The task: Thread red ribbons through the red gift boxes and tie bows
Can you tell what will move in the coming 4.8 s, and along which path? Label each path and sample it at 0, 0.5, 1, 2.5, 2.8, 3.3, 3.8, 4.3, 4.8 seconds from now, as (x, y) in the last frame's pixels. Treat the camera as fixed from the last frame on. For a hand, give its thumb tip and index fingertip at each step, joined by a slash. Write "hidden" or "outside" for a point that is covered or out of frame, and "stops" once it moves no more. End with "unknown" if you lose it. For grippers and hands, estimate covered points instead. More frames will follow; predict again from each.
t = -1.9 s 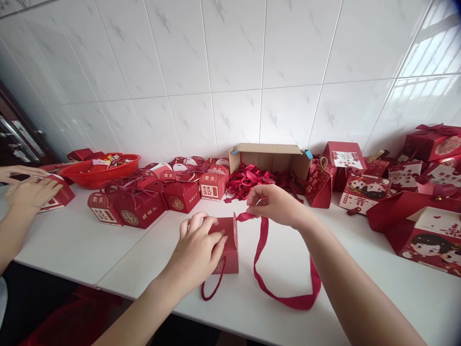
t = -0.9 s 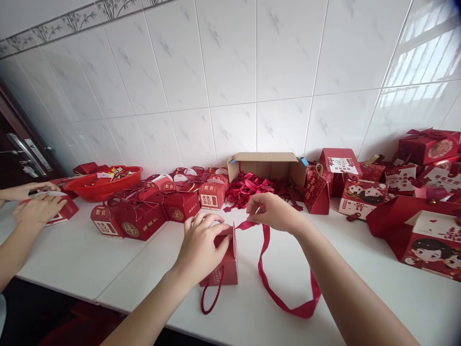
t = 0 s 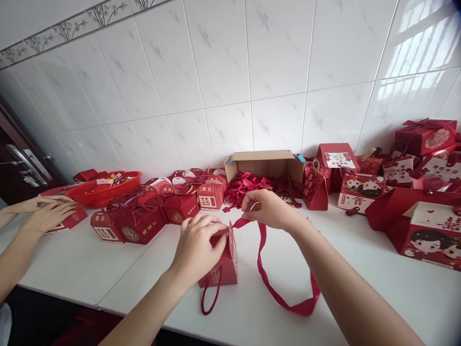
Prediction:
red gift box with cord handle: (220, 259) (221, 258) (221, 258) (214, 259) (217, 265) (214, 271) stops
red satin ribbon: (282, 301) (283, 300) (283, 300) (278, 216) (242, 243) (241, 262) stops
left hand: (225, 232)/(229, 232) (223, 233)/(226, 233) (223, 231)/(228, 232) (207, 231)/(206, 229) (213, 237)/(213, 230) (216, 239)/(215, 228) stops
right hand: (247, 217)/(246, 213) (247, 222)/(246, 218) (247, 223)/(245, 220) (299, 185)/(293, 189) (217, 222)/(229, 233) (218, 241)/(231, 249) (218, 237)/(225, 247) (218, 235)/(221, 243) (217, 237)/(220, 244)

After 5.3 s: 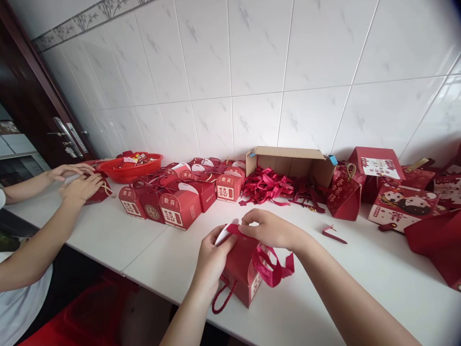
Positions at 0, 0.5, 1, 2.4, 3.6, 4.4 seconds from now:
red gift box with cord handle: (241, 269) (246, 275) (242, 278) (246, 277) (252, 276) (252, 276)
red satin ribbon: (268, 263) (267, 253) (246, 245) (246, 245) (258, 248) (255, 255)
left hand: (239, 232)/(236, 225) (222, 229)/(230, 234) (173, 236)/(169, 232) (225, 260)/(238, 250) (195, 240)/(200, 229) (186, 217)/(192, 210)
right hand: (241, 226)/(242, 235) (238, 235)/(236, 240) (290, 244)/(290, 261) (280, 263)/(274, 241) (310, 254)/(309, 266) (324, 252)/(319, 252)

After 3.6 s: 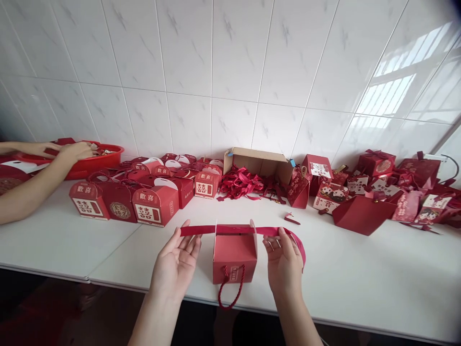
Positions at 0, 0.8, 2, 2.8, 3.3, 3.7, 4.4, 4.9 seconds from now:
left hand: (183, 231)/(188, 221) (184, 204)/(186, 200) (177, 207)/(181, 200) (176, 208)/(180, 203) (168, 200)/(176, 200) (190, 179)/(197, 177) (213, 163)/(220, 167) (224, 162)/(229, 176)
right hand: (280, 229)/(279, 238) (289, 224)/(286, 225) (288, 228)/(287, 226) (285, 231)/(287, 245) (293, 224)/(294, 224) (285, 192)/(281, 191) (282, 170)/(280, 170) (275, 164)/(275, 171)

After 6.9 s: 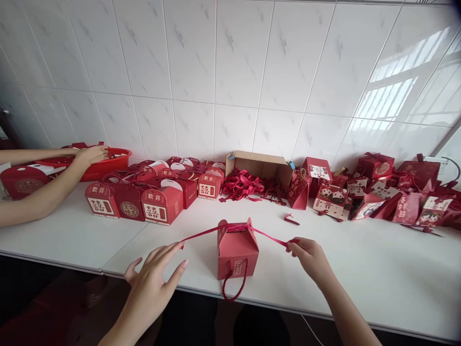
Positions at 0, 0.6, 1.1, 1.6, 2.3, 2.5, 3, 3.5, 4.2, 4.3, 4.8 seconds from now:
red satin ribbon: (236, 227) (237, 233) (240, 236) (240, 234) (243, 236) (244, 234) (256, 226) (243, 234) (235, 225) (236, 220) (243, 229)
left hand: (183, 261)/(185, 247) (173, 263)/(176, 253) (215, 235)/(209, 230) unknown
right hand: (290, 245)/(287, 255) (310, 253)/(310, 264) (270, 229)/(270, 226) (251, 230)/(262, 248) (267, 232)/(270, 244) (269, 229)/(264, 235) (265, 227)/(261, 225) (249, 226)/(248, 235) (243, 232)/(237, 237) (242, 235)/(239, 242) (243, 223)/(246, 240)

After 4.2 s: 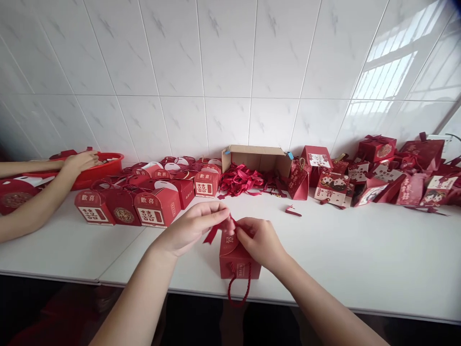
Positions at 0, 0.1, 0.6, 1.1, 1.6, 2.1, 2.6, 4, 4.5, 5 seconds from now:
red gift box with cord handle: (240, 252) (240, 252) (240, 252) (240, 252) (240, 252) (237, 256) (238, 262) stops
red satin ribbon: (231, 225) (232, 219) (241, 227) (237, 227) (238, 228) (240, 228) (240, 237) (234, 248) stops
left hand: (230, 211)/(228, 225) (241, 200)/(245, 210) (236, 225)/(233, 225) (237, 230)/(231, 230) (234, 231)/(231, 235) (233, 224)/(232, 224) (234, 234)/(237, 235) (231, 232)/(236, 236) (233, 240)/(232, 240) (241, 235)/(236, 241)
right hand: (241, 231)/(235, 236) (240, 234)/(238, 242) (240, 221)/(245, 238) (241, 226)/(240, 226) (243, 232)/(239, 233) (240, 227)/(240, 239) (251, 238)/(245, 236) (255, 249)/(233, 254) (257, 250)/(233, 256) (253, 254)/(233, 256)

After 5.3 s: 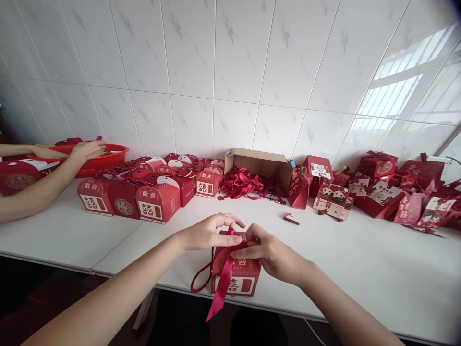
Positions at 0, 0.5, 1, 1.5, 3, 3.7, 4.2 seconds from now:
red gift box with cord handle: (236, 265) (237, 266) (238, 267) (240, 268) (242, 271) (242, 271) (250, 272)
red satin ribbon: (232, 248) (239, 246) (243, 248) (244, 248) (247, 251) (245, 250) (252, 253)
left hand: (241, 241)/(231, 243) (249, 238)/(243, 242) (247, 244)/(244, 245) (246, 247)/(240, 248) (250, 247)/(245, 250) (248, 247)/(239, 238) (227, 229)/(228, 222)
right hand: (250, 255)/(229, 257) (254, 236)/(261, 235) (264, 232)/(277, 231) (264, 224)/(267, 241) (260, 256)/(275, 275) (258, 274)/(278, 302) (258, 304)/(273, 234)

